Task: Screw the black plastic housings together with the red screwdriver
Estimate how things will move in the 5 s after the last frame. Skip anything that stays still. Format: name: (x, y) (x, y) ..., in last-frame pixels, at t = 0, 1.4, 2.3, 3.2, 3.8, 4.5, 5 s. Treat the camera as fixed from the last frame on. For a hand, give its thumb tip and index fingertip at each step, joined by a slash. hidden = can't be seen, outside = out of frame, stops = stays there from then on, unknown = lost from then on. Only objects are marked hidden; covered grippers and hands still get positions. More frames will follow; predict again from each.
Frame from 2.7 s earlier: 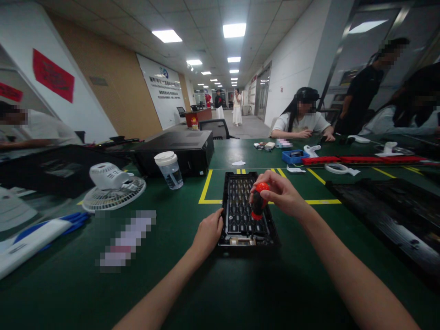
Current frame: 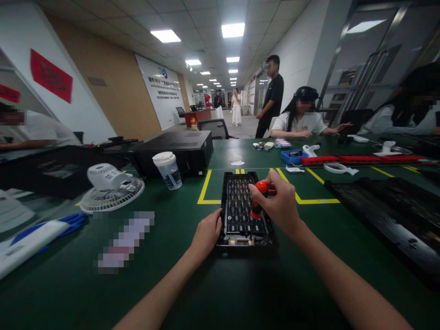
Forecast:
right hand: (252, 187)/(266, 191) (252, 188)/(265, 190) (263, 181)/(247, 189) (262, 185)/(252, 190) (261, 185)/(252, 189) (259, 187)/(253, 187) (259, 188)/(255, 187)

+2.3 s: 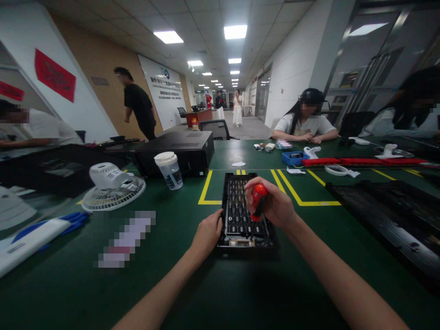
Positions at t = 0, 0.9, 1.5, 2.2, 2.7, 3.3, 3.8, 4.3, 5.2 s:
right hand: (265, 182)/(249, 190) (265, 186)/(254, 191) (264, 187)/(254, 190) (262, 189)/(255, 189) (262, 190)/(258, 189) (261, 191)/(260, 190) (261, 192)/(261, 189) (261, 192)/(263, 191) (259, 190)/(266, 191)

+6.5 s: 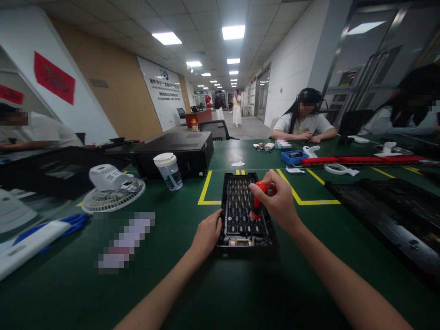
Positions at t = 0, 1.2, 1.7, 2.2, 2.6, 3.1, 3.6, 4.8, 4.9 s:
right hand: (251, 186)/(266, 191) (253, 188)/(266, 196) (252, 189)/(260, 188) (255, 193)/(259, 196) (265, 185)/(258, 197) (261, 188)/(251, 193) (263, 186)/(253, 191) (262, 188)/(256, 187) (262, 189)/(257, 187)

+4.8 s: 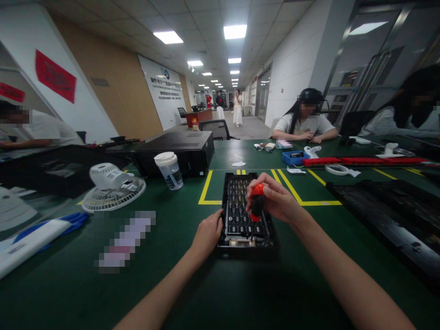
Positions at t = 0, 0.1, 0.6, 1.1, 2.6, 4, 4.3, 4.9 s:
red and black screwdriver: (256, 208) (256, 208) (257, 207) (257, 209) (256, 209) (257, 208) (253, 210) (269, 195)
left hand: (221, 218)/(224, 210) (221, 218)/(224, 210) (221, 218)/(225, 210) (222, 219)/(225, 210) (222, 219)/(224, 210) (222, 219)/(224, 210) (222, 219)/(225, 210) (230, 218)/(229, 218)
right hand: (264, 189)/(258, 187) (265, 189)/(259, 187) (264, 188)/(261, 185) (261, 191)/(261, 189) (256, 190)/(262, 190) (252, 191)/(260, 190) (252, 192)/(249, 188) (284, 167)/(274, 168)

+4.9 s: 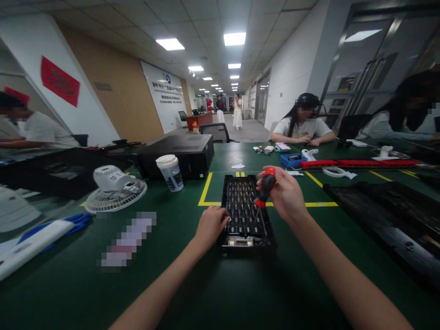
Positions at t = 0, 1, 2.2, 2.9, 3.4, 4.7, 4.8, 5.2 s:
red and black screwdriver: (263, 194) (271, 196) (275, 195) (287, 191) (284, 195) (283, 207) stops
left hand: (228, 218)/(228, 218) (231, 215)/(229, 216) (242, 220)/(243, 211) (241, 238)/(244, 232) (239, 240)/(243, 234) (241, 241)/(247, 238) (241, 241)/(247, 237) (238, 234)/(245, 227)
right hand: (277, 169)/(269, 169) (289, 166)/(281, 169) (297, 167)/(286, 166) (325, 160)/(310, 165) (315, 164)/(308, 171) (323, 173)/(313, 186) stops

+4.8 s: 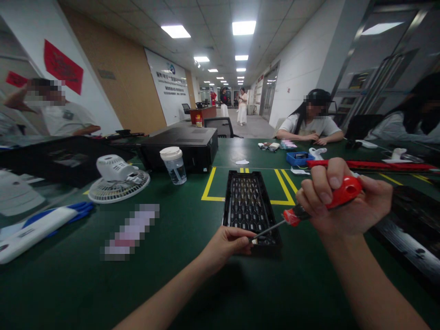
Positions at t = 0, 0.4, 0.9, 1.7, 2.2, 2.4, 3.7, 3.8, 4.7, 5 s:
red and black screwdriver: (307, 210) (307, 208) (293, 203) (244, 200) (237, 203) (237, 203) (236, 205) (236, 206) stops
left hand: (250, 240)/(255, 237) (247, 233)/(253, 226) (225, 217)/(225, 209) (225, 219)/(225, 215) (224, 220)/(225, 215) (225, 220)/(225, 215) (225, 220)/(225, 216) stops
right hand: (363, 173)/(347, 187) (363, 173)/(346, 187) (333, 171)/(318, 181) (251, 171)/(247, 177) (242, 175)/(239, 180) (241, 176)/(238, 181) (238, 179)/(235, 184) (237, 179)/(234, 185) (241, 186)/(232, 187) (241, 188)/(232, 190)

